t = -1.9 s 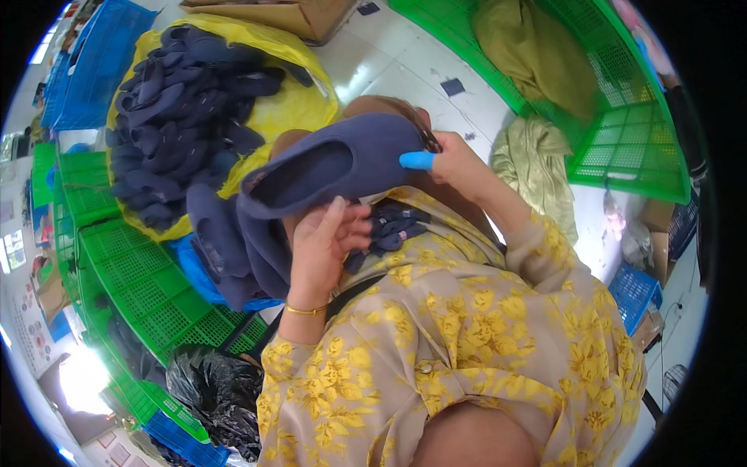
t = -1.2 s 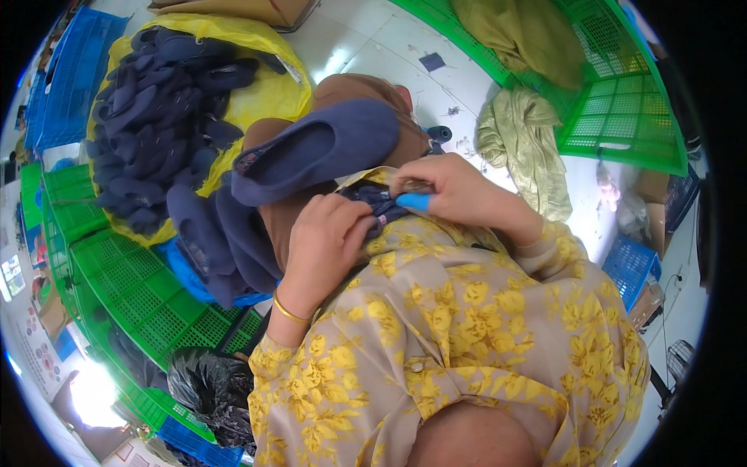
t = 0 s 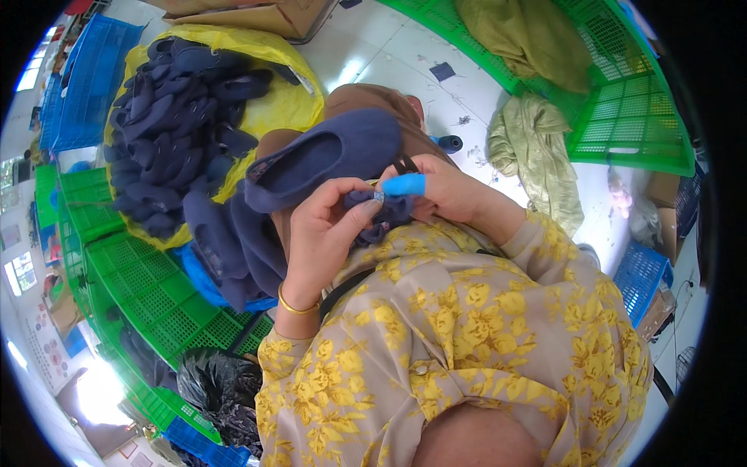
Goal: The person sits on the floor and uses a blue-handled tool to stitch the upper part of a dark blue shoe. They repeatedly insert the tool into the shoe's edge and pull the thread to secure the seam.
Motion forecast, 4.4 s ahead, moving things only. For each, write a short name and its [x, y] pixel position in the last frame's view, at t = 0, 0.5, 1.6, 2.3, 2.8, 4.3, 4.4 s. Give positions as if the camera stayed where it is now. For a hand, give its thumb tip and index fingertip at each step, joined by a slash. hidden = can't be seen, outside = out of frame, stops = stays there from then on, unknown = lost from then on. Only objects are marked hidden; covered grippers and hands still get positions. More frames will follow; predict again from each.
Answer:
small navy bow with silver center: [379, 203] [368, 210] [370, 225] [372, 226] [375, 232] [339, 198] [350, 190]
black thread snips: [406, 167] [423, 185] [424, 171] [419, 180] [418, 187] hidden hidden
left hand: [372, 207]/[366, 186] [366, 216]/[363, 197] [371, 235]/[365, 215] [376, 234]/[370, 220] [378, 240]/[374, 227] [347, 193]/[346, 193] [361, 189]/[360, 190]
right hand: [383, 187]/[383, 191] [399, 194]/[393, 185] [428, 214]/[389, 210] [424, 220]/[383, 215] [407, 228]/[389, 223] unknown

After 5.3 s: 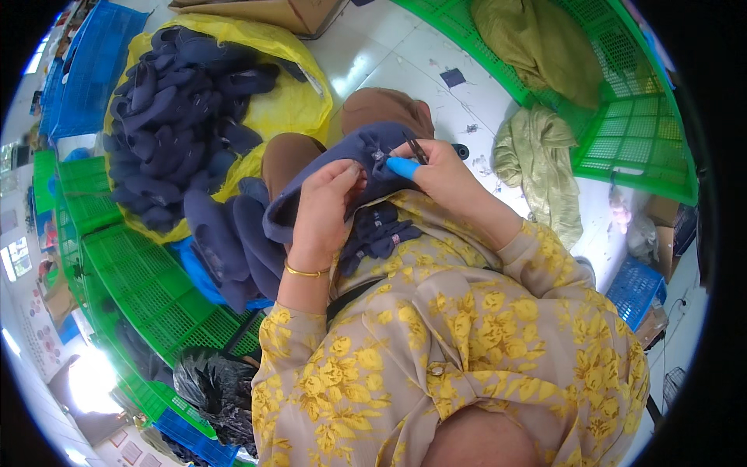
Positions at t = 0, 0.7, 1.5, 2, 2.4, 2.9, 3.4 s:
small navy bow with silver center: [377, 155] [375, 162] [365, 172] stops
black thread snips: [418, 152] [412, 162] [417, 177] [406, 184] [411, 180] [417, 175] [422, 170]
sewing needle with dark thread: hidden [392, 166] [382, 169] [375, 172] [374, 176] hidden hidden
right hand: [391, 164]/[388, 163] [389, 173]/[394, 174] [394, 177]/[393, 176] [397, 189]/[385, 182] [391, 188]/[381, 179] stops

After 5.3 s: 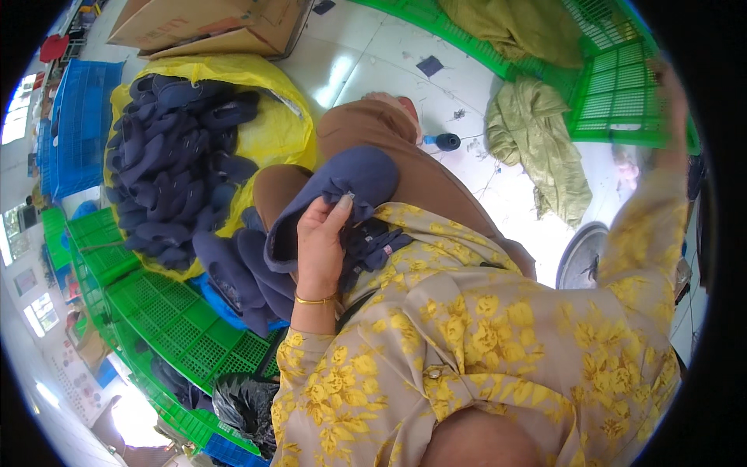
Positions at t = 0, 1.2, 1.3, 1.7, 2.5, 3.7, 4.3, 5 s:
dark blue slip-on shoe: [329, 190] [325, 188] [324, 188] [323, 190] [318, 192] [307, 198] [296, 224] [253, 219]
small navy bow with silver center: [349, 196] [350, 197] [352, 196] [355, 197] [362, 189] [359, 195] hidden hidden
black thread snips: hidden [369, 213] [375, 214] [371, 208] [377, 169] [362, 114] [317, 179] hidden
left hand: [350, 199]/[352, 195] [348, 201]/[352, 188] [350, 200]/[352, 189] [352, 202]/[345, 201] [346, 194]/[350, 196] [348, 195]/[354, 191] [354, 196]/[357, 187] [283, 254]/[257, 250]
right hand: [622, 48]/[616, 31] [393, 205]/[365, 189] [392, 208]/[366, 189] [389, 204]/[379, 194] [386, 173]/[364, 175] [352, 178]/[328, 169] [307, 194]/[282, 192] unknown

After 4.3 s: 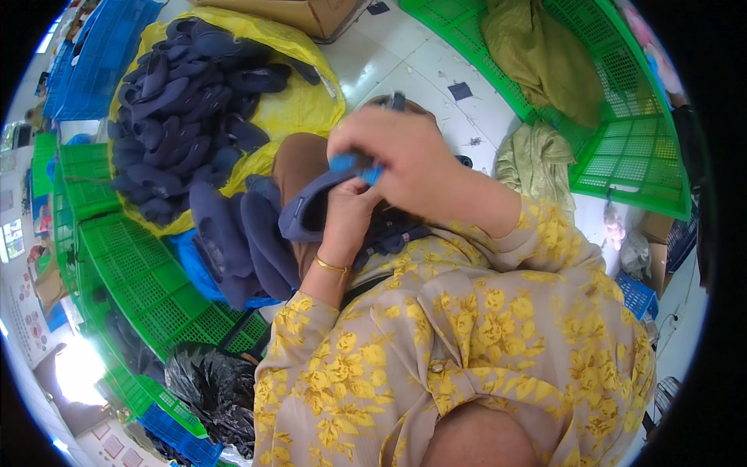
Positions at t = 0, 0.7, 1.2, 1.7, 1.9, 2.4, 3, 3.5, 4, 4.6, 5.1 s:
dark blue slip-on shoe: [317, 196] [278, 178] [293, 182] [300, 186] [303, 185] [319, 181] [324, 180] [328, 180] stops
small navy bow with silver center: hidden hidden [318, 229] [332, 239] [336, 240] [347, 241] [352, 241] stops
black thread snips: [379, 146] hidden hidden [354, 213] [360, 217] [372, 215] [382, 223] [381, 223] [382, 225] [395, 243] [393, 242]
left hand: [383, 183]/[387, 176] [299, 222]/[273, 211] [315, 236]/[309, 218] [330, 246]/[323, 238] [332, 246]/[326, 239] [344, 247]/[337, 240] [348, 248]/[343, 240] stops

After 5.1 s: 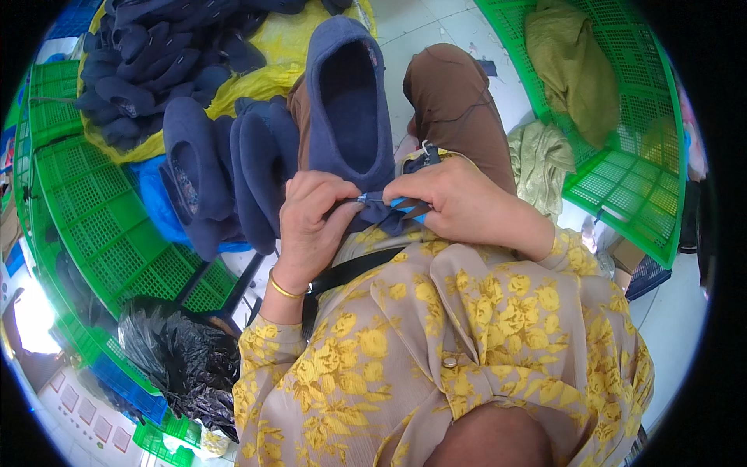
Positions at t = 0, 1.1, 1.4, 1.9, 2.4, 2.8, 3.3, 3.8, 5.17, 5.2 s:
black thread snips: [414, 207] [406, 195] [403, 193] [385, 188] [376, 211] [403, 188] [410, 187] [402, 189] [363, 184] [359, 187]
sewing needle with dark thread: [375, 200] hidden hidden hidden hidden hidden [378, 185] [376, 182] hidden hidden
right hand: [419, 210]/[395, 201] [412, 192]/[377, 190] [402, 192]/[379, 191] [386, 201]/[371, 183] [387, 199]/[371, 193] [372, 195]/[370, 184] [404, 193]/[391, 182] [407, 199]/[392, 186] [375, 173]/[359, 170] [371, 174]/[355, 171]

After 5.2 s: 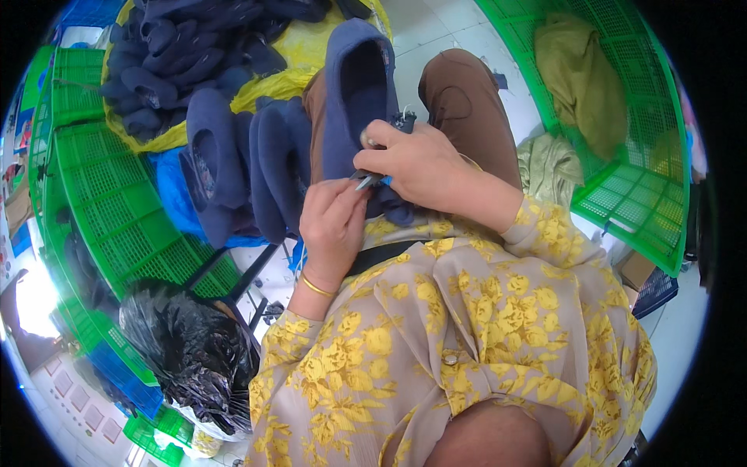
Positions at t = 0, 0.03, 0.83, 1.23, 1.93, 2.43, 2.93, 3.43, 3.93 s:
black thread snips: [373, 177] [370, 180] [404, 191] [400, 189] [391, 185] [392, 180] [385, 176] [369, 184] [414, 105]
sewing needle with dark thread: hidden hidden hidden hidden hidden [370, 170] [356, 177] hidden hidden
left hand: [362, 195]/[363, 186] [360, 195]/[361, 186] [365, 191]/[361, 185] [365, 191]/[361, 186] [358, 195]/[360, 188] [358, 193]/[359, 187] [364, 198]/[367, 191] [365, 203]/[373, 195] [347, 174]/[355, 155]
right hand: [385, 169]/[370, 164] [382, 169]/[366, 164] [413, 198]/[396, 190] [410, 195]/[401, 189] [400, 191]/[387, 180] [393, 188]/[384, 176] [382, 184]/[373, 163] [381, 181]/[369, 172] [380, 119]/[375, 116]

